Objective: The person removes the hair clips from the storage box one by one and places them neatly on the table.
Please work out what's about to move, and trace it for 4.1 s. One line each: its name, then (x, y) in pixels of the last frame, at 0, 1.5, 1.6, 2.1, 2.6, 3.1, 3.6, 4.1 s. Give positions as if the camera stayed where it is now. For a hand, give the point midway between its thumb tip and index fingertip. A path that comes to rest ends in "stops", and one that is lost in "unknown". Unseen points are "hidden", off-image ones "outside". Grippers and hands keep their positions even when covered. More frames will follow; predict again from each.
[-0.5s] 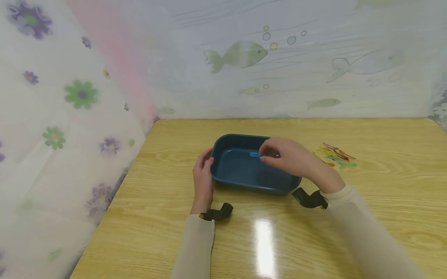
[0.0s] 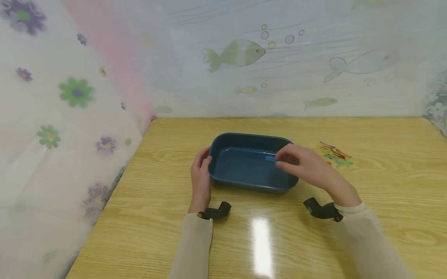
blue hair clip: (271, 159) (310, 150) (311, 150) (320, 152) (324, 161) (327, 162) (329, 165) (331, 166)
right hand: (274, 163) (310, 155) (312, 155) (321, 156) (323, 161) (325, 163) (327, 166) (325, 159)

